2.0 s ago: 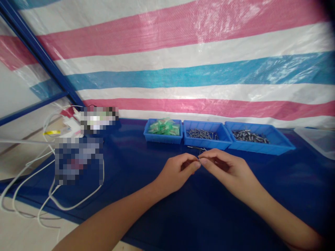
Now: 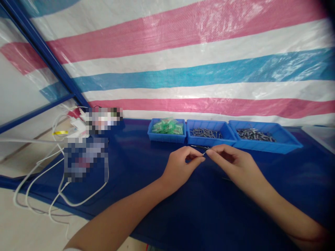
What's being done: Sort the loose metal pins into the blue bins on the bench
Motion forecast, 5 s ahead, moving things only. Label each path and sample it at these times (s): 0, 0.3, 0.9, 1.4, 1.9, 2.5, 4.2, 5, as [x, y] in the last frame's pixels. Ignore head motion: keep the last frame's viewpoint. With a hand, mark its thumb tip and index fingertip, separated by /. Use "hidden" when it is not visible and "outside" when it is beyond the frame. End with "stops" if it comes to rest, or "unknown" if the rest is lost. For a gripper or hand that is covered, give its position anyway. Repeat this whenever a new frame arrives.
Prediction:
silver metal pin: [204, 154] [207, 155] [199, 154] [249, 121] hidden hidden hidden hidden
silver metal pin: hidden hidden hidden [179, 168] [186, 161] [204, 156] hidden hidden
silver metal pin: hidden hidden hidden hidden hidden hidden [195, 157] [203, 157]
left hand: [205, 159]/[203, 159] [208, 161]/[205, 154] [206, 158]/[200, 156] [176, 155]/[179, 154] [184, 163]/[183, 164] [206, 163]/[204, 159] [194, 155]/[195, 157] [207, 163]/[208, 163]
right hand: [208, 153]/[207, 155] [210, 153]/[208, 154] [209, 158]/[203, 156] [250, 127]/[244, 131] [210, 151]/[208, 152] [207, 157]/[206, 158] [220, 146]/[216, 145] [207, 159]/[204, 159]

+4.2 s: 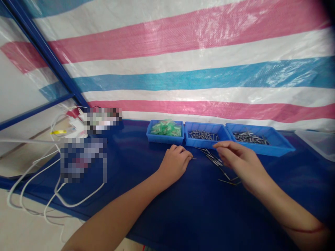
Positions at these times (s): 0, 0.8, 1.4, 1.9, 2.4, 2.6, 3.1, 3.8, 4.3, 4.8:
silver metal pin: [193, 158] [201, 159] [195, 153] hidden hidden hidden hidden hidden hidden hidden
silver metal pin: hidden hidden hidden hidden hidden hidden [196, 157] [208, 154] [206, 153] hidden
left hand: [192, 157]/[193, 159] [205, 164]/[205, 164] [200, 158]/[197, 158] [206, 169]/[209, 163] [223, 181]/[229, 181] [213, 174]/[214, 175] [201, 148]/[202, 148] [207, 159]/[210, 157] [207, 159]/[206, 156] [203, 160]/[205, 156]
right hand: [217, 148]/[213, 147] [204, 160]/[201, 160] [205, 159]/[200, 160] [252, 130]/[245, 132] [238, 136]/[234, 136] [233, 138]/[229, 139] [205, 159]/[199, 154] [209, 154]/[209, 148] [210, 156]/[207, 154] [237, 134]/[233, 135]

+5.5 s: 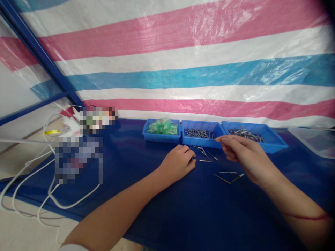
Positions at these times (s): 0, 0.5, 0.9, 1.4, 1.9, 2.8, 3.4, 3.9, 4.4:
silver metal pin: [206, 161] [206, 161] [206, 161] [206, 161] [206, 161] [201, 151] [194, 148] hidden hidden
left hand: [197, 161]/[195, 159] [196, 156]/[197, 144] [202, 158]/[199, 146] [200, 154]/[198, 154] [201, 160]/[203, 155] [200, 154]/[200, 153] [199, 151]/[197, 149] [182, 149]/[183, 147] [187, 150]/[185, 151]
right hand: [220, 138]/[217, 142] [201, 154]/[199, 152] [201, 153]/[200, 154] [202, 155]/[198, 154] [243, 128]/[233, 131] [206, 148]/[205, 150] [202, 156]/[198, 155] unknown

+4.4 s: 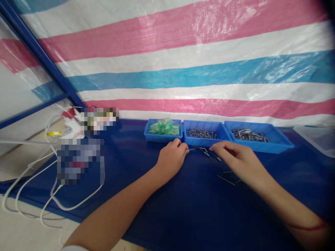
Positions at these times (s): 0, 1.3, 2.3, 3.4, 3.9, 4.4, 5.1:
silver metal pin: [191, 149] [224, 129] hidden hidden hidden hidden hidden
dark metal pin: [226, 180] [226, 180] hidden [205, 152] [198, 151] hidden hidden
left hand: [189, 151]/[188, 152] [199, 154]/[199, 151] [223, 189]/[223, 187] [207, 158]/[209, 157] [205, 155]/[205, 154] [204, 160]/[211, 153] [202, 163]/[205, 162]
right hand: [213, 147]/[210, 150] [224, 138]/[221, 141] [228, 136]/[225, 140] [207, 154]/[207, 155] [207, 156]/[203, 154] unknown

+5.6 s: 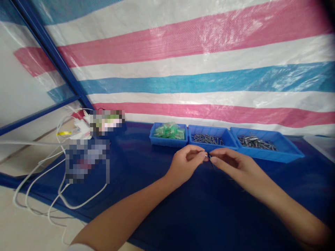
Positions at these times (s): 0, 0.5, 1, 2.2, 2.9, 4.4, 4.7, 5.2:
silver metal pin: [249, 187] [249, 187] [249, 187] [249, 187] [249, 187] [249, 187] [249, 187] [232, 179]
left hand: [207, 156]/[206, 154] [215, 163]/[214, 159] [215, 165]/[214, 162] [198, 161]/[201, 160] [204, 160]/[210, 156] [211, 164]/[214, 163] [245, 189]/[249, 181] [227, 175]/[227, 176]
right hand: [211, 159]/[209, 158] [214, 159]/[213, 160] [214, 162]/[212, 159] [235, 143]/[231, 145] [210, 163]/[206, 163] [258, 136]/[254, 134] [260, 137]/[257, 129] [235, 147]/[231, 148]

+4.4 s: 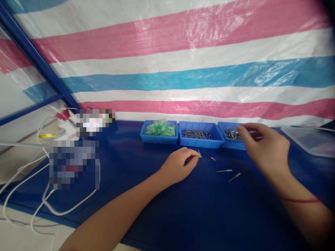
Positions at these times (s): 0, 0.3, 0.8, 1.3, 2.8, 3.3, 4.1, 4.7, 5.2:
silver metal pin: [225, 171] [225, 171] [225, 171] [225, 171] [225, 171] [195, 161] [195, 156] [201, 151] hidden
silver metal pin: [234, 178] [234, 178] [220, 172] [195, 163] hidden hidden hidden hidden hidden
left hand: [199, 159]/[202, 158] [230, 180]/[233, 173] [214, 168]/[214, 170] [195, 158]/[195, 159] [199, 168]/[194, 163] [193, 161]/[191, 163] [194, 153]/[193, 154] [196, 160]/[198, 159] [202, 172]/[206, 167]
right hand: [240, 129]/[237, 128] [242, 131]/[240, 124] [221, 142]/[217, 142] [201, 159]/[199, 164] [232, 131]/[235, 125] [201, 161]/[196, 166] [198, 160]/[194, 161] [212, 148]/[212, 153] [242, 130]/[244, 121]

